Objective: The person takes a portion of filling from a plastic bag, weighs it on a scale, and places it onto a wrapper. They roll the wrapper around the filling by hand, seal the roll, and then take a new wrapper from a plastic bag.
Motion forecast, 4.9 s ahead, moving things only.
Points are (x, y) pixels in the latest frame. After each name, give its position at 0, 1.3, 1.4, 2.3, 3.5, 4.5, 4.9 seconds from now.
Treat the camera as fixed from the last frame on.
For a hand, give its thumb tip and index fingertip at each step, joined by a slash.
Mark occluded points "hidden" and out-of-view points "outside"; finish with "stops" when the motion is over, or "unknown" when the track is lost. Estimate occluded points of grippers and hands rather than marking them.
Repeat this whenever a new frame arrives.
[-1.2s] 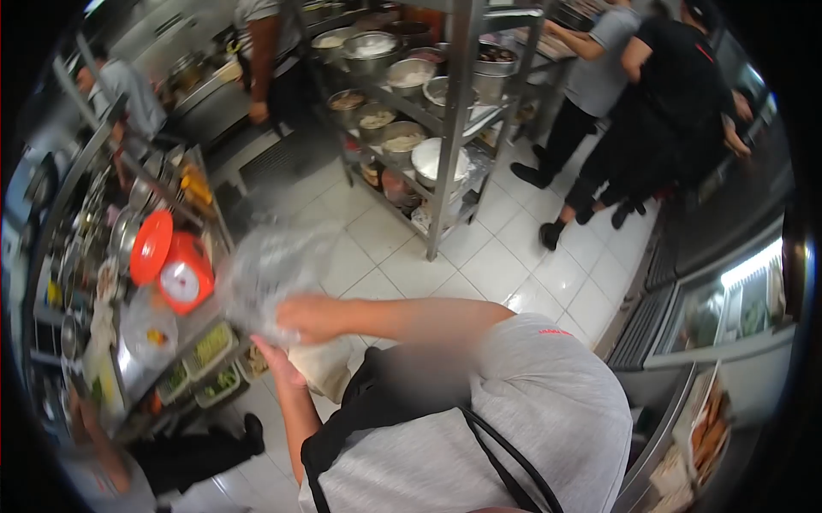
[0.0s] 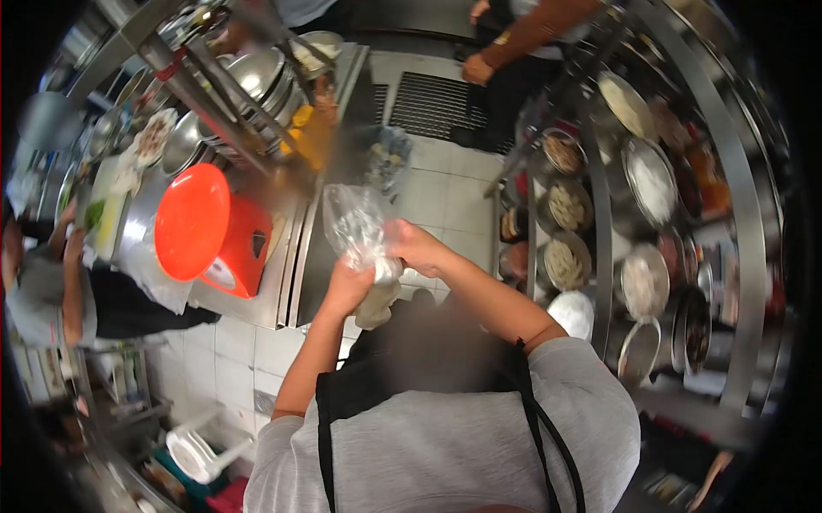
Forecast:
clear plastic bag: (360, 231) (402, 151) (394, 147) (381, 148) hidden hidden hidden
stack of thin white wrappers: (376, 304) (356, 286) (356, 287) (362, 283) (405, 493) outside outside
left hand: (379, 267)/(378, 247) (351, 246)/(334, 247) (352, 247)/(337, 250) (349, 259)/(335, 267) (362, 490)/(352, 490) outside outside
right hand: (382, 254)/(377, 232) (413, 140)/(419, 144) (405, 139)/(410, 141) (377, 122)/(376, 120) (347, 400)/(339, 397) outside outside

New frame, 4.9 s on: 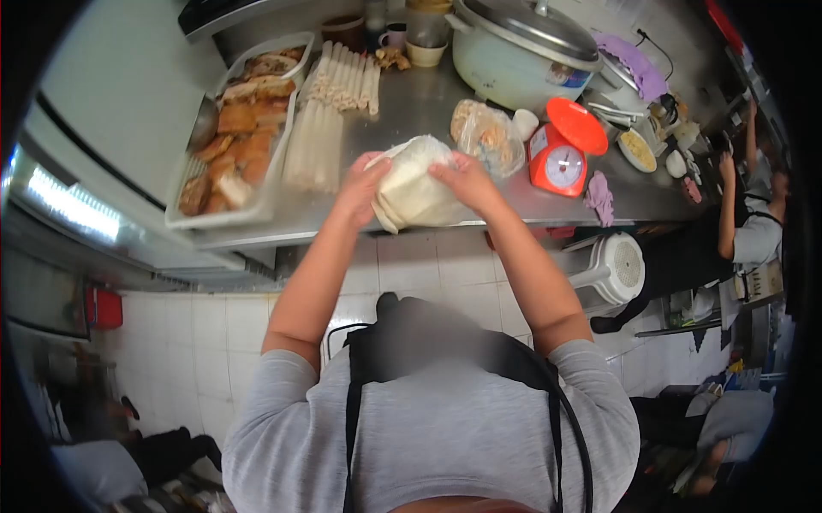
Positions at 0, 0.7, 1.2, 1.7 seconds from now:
stack of thin white wrappers: (415, 185) (360, 97) (277, 62) (256, 69)
single thin white wrapper: hidden (408, 126) (411, 117) (393, 96)
left hand: (388, 158)/(392, 157) (364, 82)/(369, 83) (231, 59)/(237, 61) (314, 54)/(300, 32)
right hand: (431, 167)/(427, 164) (447, 95)/(440, 97) (454, 100)/(454, 95) (395, 78)/(388, 73)

